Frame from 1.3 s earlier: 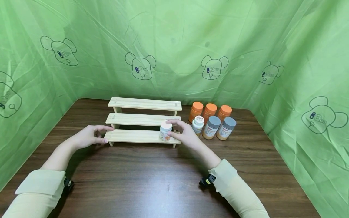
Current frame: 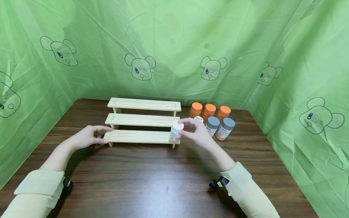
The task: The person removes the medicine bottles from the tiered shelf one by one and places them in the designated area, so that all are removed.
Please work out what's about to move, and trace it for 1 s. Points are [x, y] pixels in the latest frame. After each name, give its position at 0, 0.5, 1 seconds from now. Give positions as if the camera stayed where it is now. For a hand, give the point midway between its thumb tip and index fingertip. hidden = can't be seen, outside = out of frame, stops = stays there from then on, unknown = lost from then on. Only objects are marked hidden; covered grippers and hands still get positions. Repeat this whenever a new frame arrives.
small white medicine bottle: [176, 131] [187, 135] [195, 140]
right hand: [177, 128] [190, 133] [197, 138]

